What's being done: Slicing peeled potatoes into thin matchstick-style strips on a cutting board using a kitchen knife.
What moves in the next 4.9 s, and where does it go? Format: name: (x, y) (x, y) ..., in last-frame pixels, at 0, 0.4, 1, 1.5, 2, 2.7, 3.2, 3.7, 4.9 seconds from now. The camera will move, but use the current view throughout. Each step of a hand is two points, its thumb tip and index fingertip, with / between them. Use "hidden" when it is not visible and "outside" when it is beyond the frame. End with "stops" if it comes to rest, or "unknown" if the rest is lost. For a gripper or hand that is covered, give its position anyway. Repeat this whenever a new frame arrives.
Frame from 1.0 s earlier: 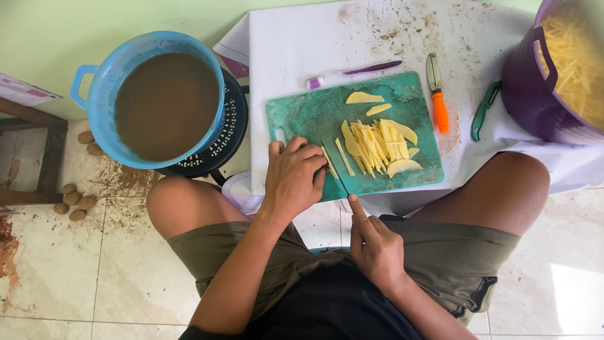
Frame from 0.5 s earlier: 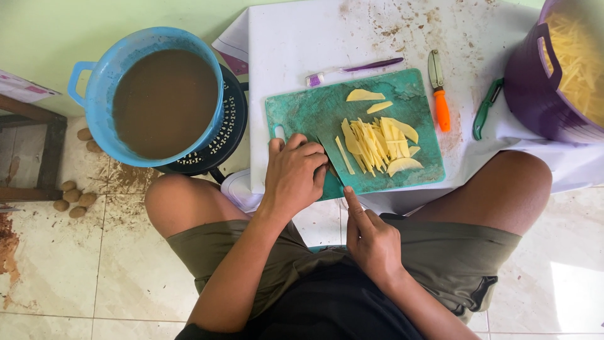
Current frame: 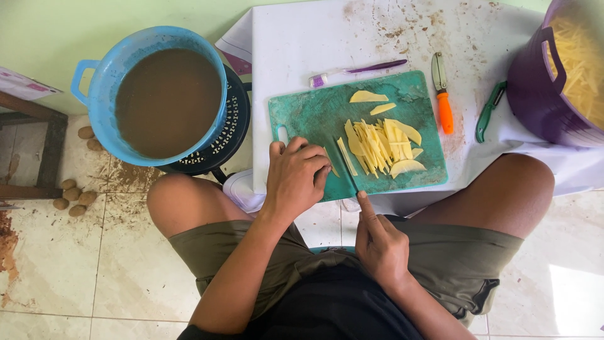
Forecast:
dark-bladed kitchen knife: (355, 186) (346, 191) (349, 191) (353, 187) (346, 191) (366, 194) (364, 200) (366, 196) (383, 194)
thin peeled potato slice: (331, 163) (330, 162) (329, 161) (328, 160) (328, 159) (329, 158) (334, 159) hidden (321, 145)
left hand: (325, 166)/(328, 168) (322, 167)/(327, 164) (323, 167)/(327, 164) (324, 167)/(325, 167) (322, 167)/(324, 165) (325, 166)/(327, 163) (299, 153)/(305, 148) (300, 155)/(303, 146) (314, 152)/(317, 148)
right hand: (368, 217)/(363, 192) (362, 223)/(353, 196) (365, 224)/(356, 195) (366, 218)/(360, 192) (360, 222)/(353, 193) (379, 226)/(375, 202) (377, 226)/(372, 202) (382, 224)/(375, 200) (392, 224)/(396, 199)

